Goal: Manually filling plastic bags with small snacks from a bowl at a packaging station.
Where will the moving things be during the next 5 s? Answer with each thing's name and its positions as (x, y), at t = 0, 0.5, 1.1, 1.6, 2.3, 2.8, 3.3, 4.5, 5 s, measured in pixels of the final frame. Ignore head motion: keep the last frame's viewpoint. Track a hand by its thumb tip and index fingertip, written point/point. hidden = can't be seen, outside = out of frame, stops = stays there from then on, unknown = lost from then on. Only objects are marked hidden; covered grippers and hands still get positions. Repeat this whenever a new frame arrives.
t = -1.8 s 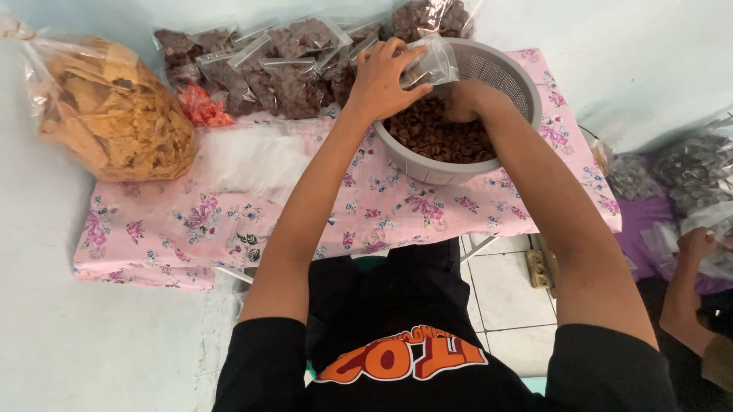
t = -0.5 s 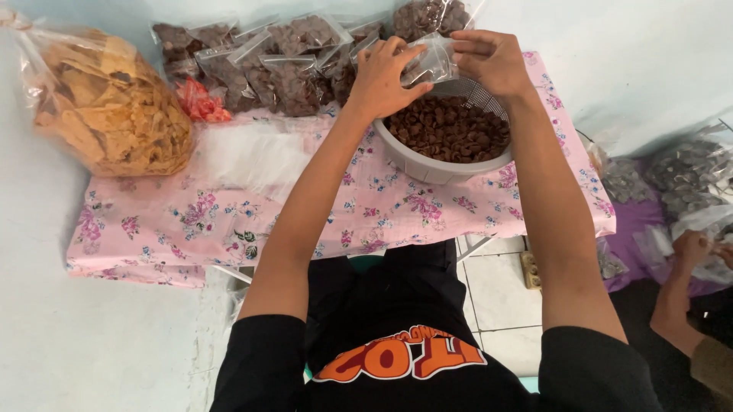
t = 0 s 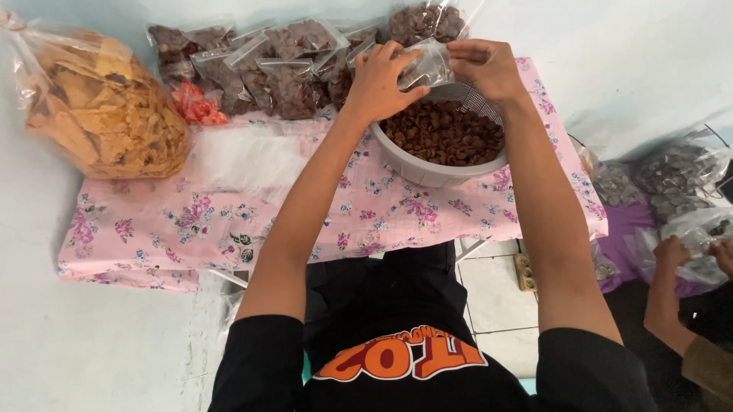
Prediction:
right hand: (449, 66)/(448, 48) (448, 61)/(455, 46) (467, 34)/(444, 45) (459, 38)/(431, 59) (474, 30)/(453, 49) (462, 118)/(472, 115) (471, 119)/(473, 127) (454, 108)/(443, 100) (429, 126)/(450, 119)

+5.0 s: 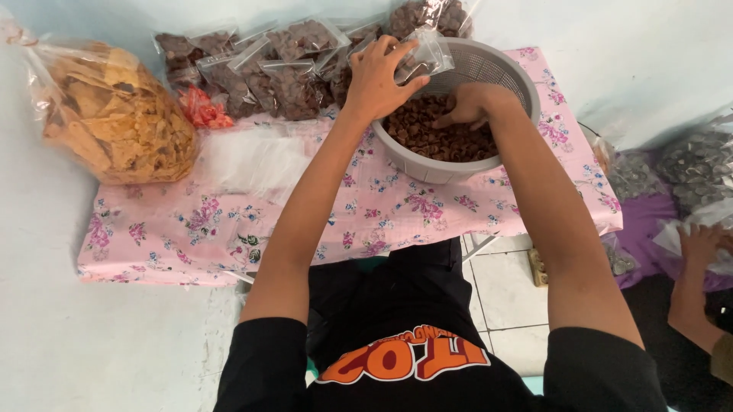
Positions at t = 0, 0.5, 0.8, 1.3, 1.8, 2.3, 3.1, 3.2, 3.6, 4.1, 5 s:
right hand: (429, 123)/(452, 115) (455, 105)/(451, 110) (434, 126)/(455, 122) (448, 107)/(447, 104) (458, 93)/(466, 99) (471, 113)/(474, 107) (470, 120)/(475, 116) (469, 120)/(476, 117) (459, 118)/(466, 123) (422, 119)/(430, 121) (452, 54)/(453, 58)

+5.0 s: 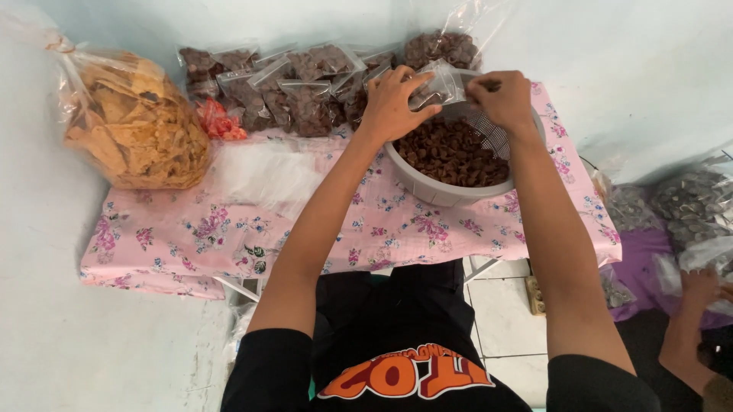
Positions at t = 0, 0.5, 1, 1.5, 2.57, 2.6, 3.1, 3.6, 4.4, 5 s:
right hand: (467, 84)/(468, 88) (467, 70)/(466, 82) (462, 82)/(469, 70) (465, 75)/(466, 78) (445, 155)/(445, 138) (445, 157)/(445, 141) (454, 139)/(456, 141) (442, 150)/(442, 152) (456, 111)/(466, 105) (461, 85)/(459, 89)

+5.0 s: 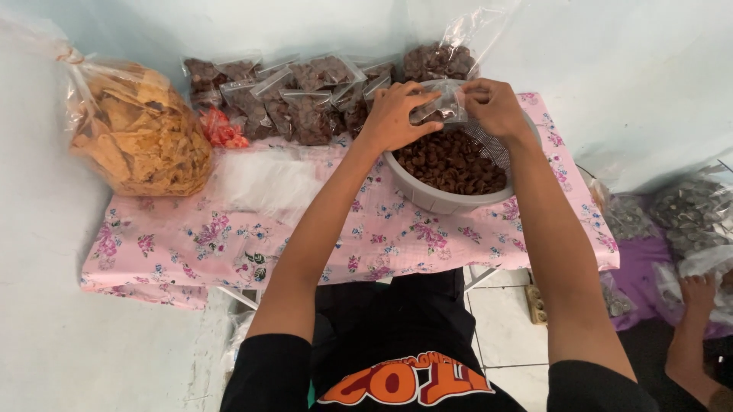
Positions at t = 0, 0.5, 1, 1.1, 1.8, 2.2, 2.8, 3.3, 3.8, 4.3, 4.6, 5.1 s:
left hand: (443, 124)/(440, 93) (442, 124)/(442, 92) (443, 123)/(439, 88) (444, 124)/(441, 88) (443, 124)/(442, 89) (441, 120)/(439, 81) (444, 119)/(443, 73) (438, 115)/(434, 72) stops
right hand: (460, 95)/(458, 99) (460, 102)/(458, 90) (460, 104)/(456, 86) (458, 105)/(457, 90) (456, 80)/(438, 94) (439, 70)/(440, 74) (453, 80)/(426, 85) (456, 76)/(448, 80) (498, 62)/(477, 81) (461, 145)/(469, 142) (462, 148)/(466, 145) (456, 148)/(455, 142)

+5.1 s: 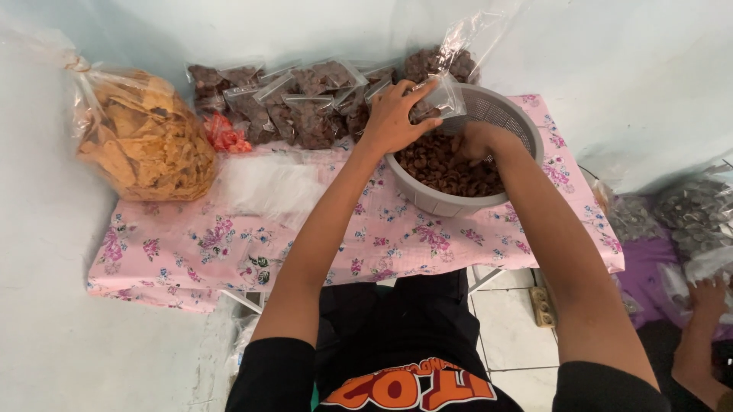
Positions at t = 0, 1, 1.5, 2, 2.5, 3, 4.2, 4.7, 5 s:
right hand: (457, 152)/(455, 146) (466, 89)/(470, 87) (469, 82)/(469, 84) (466, 82)/(470, 82) (462, 83)/(468, 84) (460, 81)/(459, 85) (482, 67)/(459, 90) (469, 70)/(448, 100) (458, 72)/(442, 102)

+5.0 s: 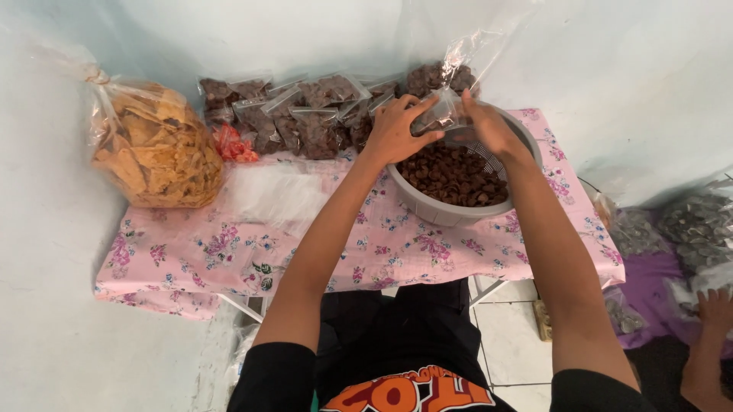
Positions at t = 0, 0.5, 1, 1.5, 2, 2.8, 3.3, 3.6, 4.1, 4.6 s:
right hand: (458, 85)/(444, 114) (462, 140)/(466, 135) (442, 172)/(446, 160) (448, 157)/(443, 150) (471, 116)/(470, 105) (461, 104)/(458, 91) (456, 114)/(453, 100) (458, 111)/(452, 108) (471, 92)/(442, 105) (445, 108)/(433, 115)

